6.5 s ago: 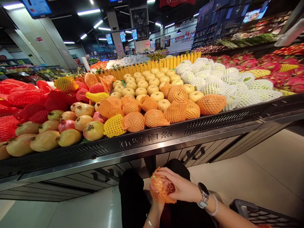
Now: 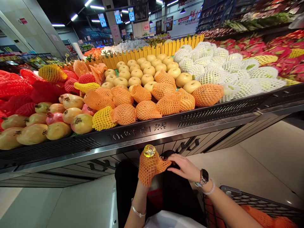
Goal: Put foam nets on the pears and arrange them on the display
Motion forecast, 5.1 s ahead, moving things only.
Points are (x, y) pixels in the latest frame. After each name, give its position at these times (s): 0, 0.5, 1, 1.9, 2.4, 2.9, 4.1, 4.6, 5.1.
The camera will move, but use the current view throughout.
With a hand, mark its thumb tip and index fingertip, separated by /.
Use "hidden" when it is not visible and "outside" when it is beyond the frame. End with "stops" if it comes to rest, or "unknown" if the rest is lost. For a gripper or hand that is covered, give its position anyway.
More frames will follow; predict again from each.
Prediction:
orange foam net with sticker: (151, 166) (160, 161) (169, 156) (166, 167) (150, 155) (166, 73) (158, 87) stops
yellow pear: hidden hidden (169, 156) (165, 167) (148, 155) (165, 73) (158, 89) stops
orange foam net: hidden hidden hidden hidden hidden hidden hidden (287, 182) (168, 161)
right hand: (168, 169)/(167, 165) (176, 154)/(169, 147) (181, 153)/(171, 148) (171, 164)/(170, 158) (176, 111)/(165, 111) unknown

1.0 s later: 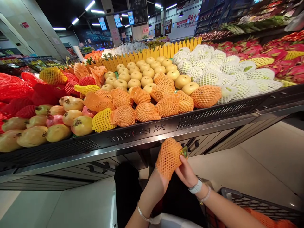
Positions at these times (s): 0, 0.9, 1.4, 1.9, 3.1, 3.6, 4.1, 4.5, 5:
orange foam net with sticker: (169, 158) (166, 169) (149, 156) (165, 76) (157, 89) stops
yellow pear: (169, 158) (165, 169) (147, 156) (164, 76) (157, 91) stops
orange foam net: hidden hidden hidden hidden hidden (286, 183) (168, 162) (163, 150) (168, 138)
right hand: (180, 155)/(171, 150) (170, 166)/(170, 160) (175, 113)/(164, 112) unknown

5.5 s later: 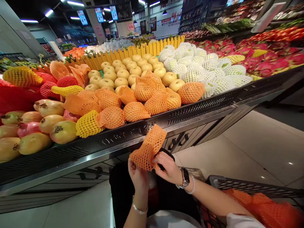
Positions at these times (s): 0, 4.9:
orange foam net: (148, 149) (135, 168)
left hand: (143, 160)/(136, 155) (131, 165)/(134, 161)
right hand: (155, 165)/(151, 165) (172, 88)/(174, 82)

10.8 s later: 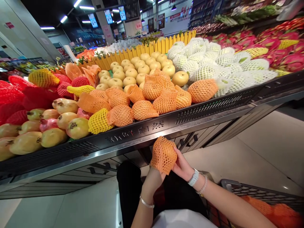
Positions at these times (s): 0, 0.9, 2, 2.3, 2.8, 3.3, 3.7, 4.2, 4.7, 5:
orange foam net: (163, 155) (162, 157) (163, 169) (172, 149) (184, 77) (182, 79) stops
yellow pear: (164, 153) (162, 157) (163, 169) (173, 150) (184, 77) (182, 79) stops
orange foam net: hidden hidden hidden hidden hidden hidden hidden hidden (204, 157) (164, 167)
left hand: (162, 159)/(161, 155) (148, 154)/(155, 149) (149, 169)/(154, 165) (135, 165)/(139, 155) (137, 157)/(139, 156) (136, 155)/(141, 154) (138, 152)/(141, 151) (146, 154)/(149, 153) (153, 161)/(152, 152) (151, 160)/(148, 155)
right hand: (171, 146)/(164, 147) (166, 163)/(168, 142) (171, 189)/(163, 155) (182, 149)/(177, 136) (177, 80)/(180, 72) (183, 57)/(185, 44) outside (293, 227)/(284, 217) (208, 151)/(201, 144) (168, 157)/(163, 153)

